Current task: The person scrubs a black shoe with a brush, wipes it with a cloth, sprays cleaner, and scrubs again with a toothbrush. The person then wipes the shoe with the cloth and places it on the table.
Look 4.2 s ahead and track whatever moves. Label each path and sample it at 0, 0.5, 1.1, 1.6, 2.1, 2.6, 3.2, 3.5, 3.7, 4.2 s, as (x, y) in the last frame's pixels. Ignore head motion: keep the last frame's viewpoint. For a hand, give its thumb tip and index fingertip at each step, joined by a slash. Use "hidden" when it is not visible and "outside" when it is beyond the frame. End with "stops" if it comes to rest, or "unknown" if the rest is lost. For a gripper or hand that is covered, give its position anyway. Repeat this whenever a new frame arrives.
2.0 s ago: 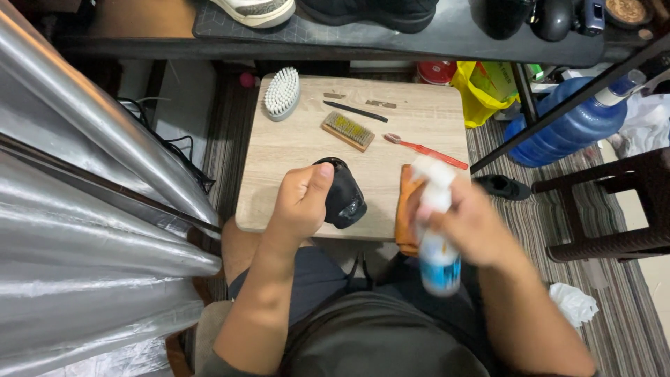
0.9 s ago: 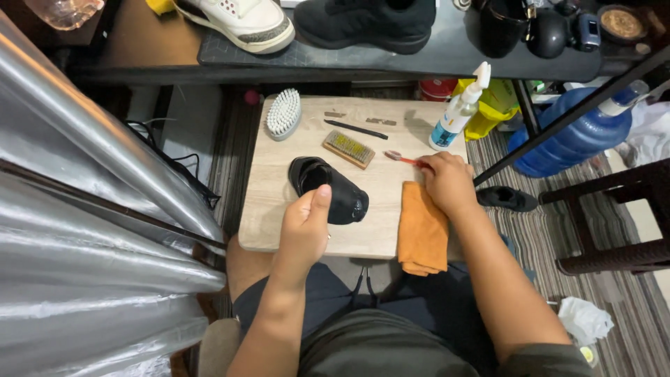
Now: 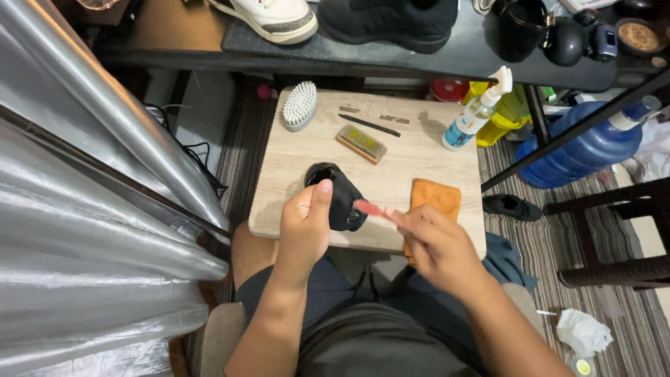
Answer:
black strap shoe: (338, 197) (341, 208) (342, 215) (344, 219) (347, 223) (351, 221) (359, 222) (359, 222) (357, 224) (348, 222)
red toothbrush: (396, 218) (395, 224) (393, 223) (393, 226) (396, 224) (396, 228) (390, 235) (399, 239) (402, 225) (399, 231)
left hand: (323, 190)/(338, 213) (332, 189)/(336, 223) (341, 192)/(333, 230) (343, 194)/(332, 230) (351, 197)/(342, 231) (354, 196)/(347, 230) (357, 198)/(349, 232) (357, 200)/(350, 233) (356, 201)/(349, 234) (342, 198)/(335, 233)
right hand: (408, 228)/(390, 216) (409, 233)/(389, 227) (410, 233)/(389, 234) (401, 228)/(390, 229) (401, 201)/(416, 221) (399, 200)/(414, 219) (396, 210)/(409, 230) (402, 214)/(414, 232) (408, 203)/(416, 225) (404, 208)/(411, 233)

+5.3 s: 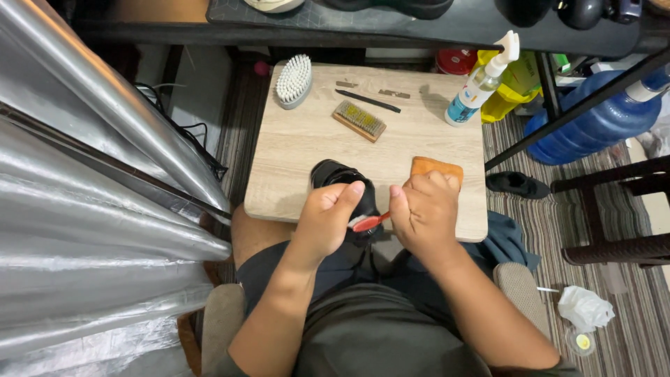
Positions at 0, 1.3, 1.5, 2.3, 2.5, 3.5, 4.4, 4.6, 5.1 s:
black strap shoe: (361, 204) (352, 202) (346, 200) (350, 201) (357, 204) (346, 201) (340, 198) (320, 202) (321, 212)
red toothbrush: (388, 215) (381, 208) (381, 216) (386, 218) (380, 221) (380, 210) (396, 184) (414, 158) (352, 153)
left hand: (355, 182)/(347, 215) (350, 177)/(343, 210) (343, 174)/(338, 207) (348, 179)/(338, 215) (356, 183)/(342, 219) (339, 173)/(337, 208) (329, 170)/(326, 207) (302, 174)/(302, 214) (296, 186)/(297, 226)
right hand: (398, 187)/(404, 216) (398, 179)/(406, 209) (400, 186)/(405, 216) (402, 190)/(408, 218) (397, 190)/(405, 219) (405, 182)/(410, 211) (421, 161)/(417, 185) (428, 142)/(431, 167) (352, 153)/(359, 153)

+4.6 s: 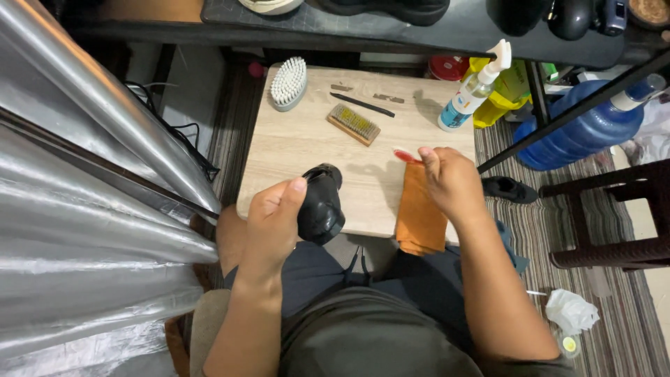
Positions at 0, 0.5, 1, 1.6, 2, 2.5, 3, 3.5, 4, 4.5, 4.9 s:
black strap shoe: (321, 203) (322, 214) (319, 209) (339, 202) (320, 191) (332, 198) (353, 211) (359, 234) (370, 194) (351, 204) (357, 206)
red toothbrush: (417, 161) (354, 155) (363, 162) stops
orange cloth: (421, 209) (421, 209) (421, 209) (428, 224) (380, 241) (380, 281) (427, 231) (375, 205) (373, 267) (404, 226) (435, 261)
left hand: (303, 175)/(304, 215) (297, 186)/(298, 227) (292, 181)/(298, 222) (313, 180)/(333, 194) (351, 183)/(368, 208) (359, 200)/(348, 236) (326, 186)/(329, 219) (354, 206)/(339, 241) (351, 200)/(351, 229) (342, 189)/(343, 212) (372, 210)/(353, 210)
right hand: (427, 146)/(429, 170) (350, 155)/(357, 155) (400, 163)/(414, 156) (446, 202)/(447, 194) (367, 220)/(373, 182) (387, 200)/(381, 210) (436, 175)/(414, 177) (366, 184)/(362, 185) (364, 249)/(377, 228) (400, 195)/(408, 181) (438, 215)/(466, 178)

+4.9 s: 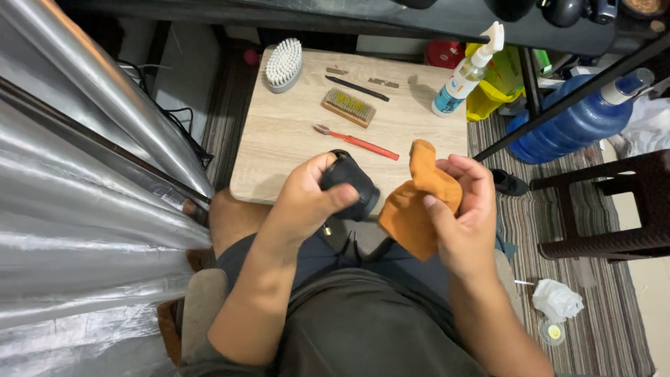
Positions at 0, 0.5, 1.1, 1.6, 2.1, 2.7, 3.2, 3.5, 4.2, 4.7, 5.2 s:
black strap shoe: (349, 185) (364, 193) (357, 191) (354, 179) (357, 182) (338, 186) (327, 190) (321, 196) (337, 205) (346, 202) (340, 204)
orange cloth: (419, 204) (428, 205) (410, 185) (353, 247) (372, 206) (358, 215) (359, 183) (375, 200) (368, 194) (353, 226) (385, 189)
left hand: (364, 189)/(346, 190) (365, 193)/(350, 195) (352, 187)/(336, 193) (347, 179)/(330, 184) (358, 188)/(345, 194) (302, 151)/(306, 182) (272, 158)/(285, 189) (263, 157)/(282, 186) (298, 173)/(310, 204) (306, 176)/(313, 207) (284, 172)/(316, 202)
right hand: (429, 197)/(457, 161) (441, 213)/(439, 186) (431, 198)/(408, 174) (383, 251)/(360, 248) (396, 235)/(372, 215) (374, 223)/(359, 212) (375, 209)/(362, 191) (391, 197)/(380, 185) (382, 204)/(366, 199) (369, 231)/(348, 227) (377, 213)/(381, 164)

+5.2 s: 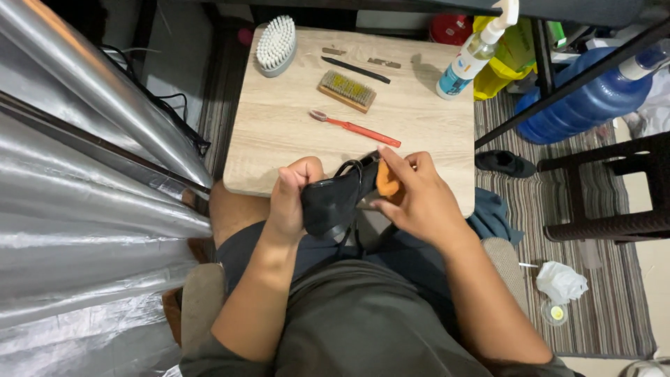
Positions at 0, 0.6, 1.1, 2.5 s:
black strap shoe: (340, 196) (338, 149) (339, 145) (331, 169)
orange cloth: (387, 179) (393, 189) (389, 196) (361, 148)
left hand: (280, 164)/(314, 194) (310, 177)/(298, 136) (357, 142)/(319, 126) (313, 152)/(346, 143)
right hand: (379, 204)/(384, 153) (368, 184)/(380, 172) (368, 183)/(389, 164) (371, 160)/(369, 142)

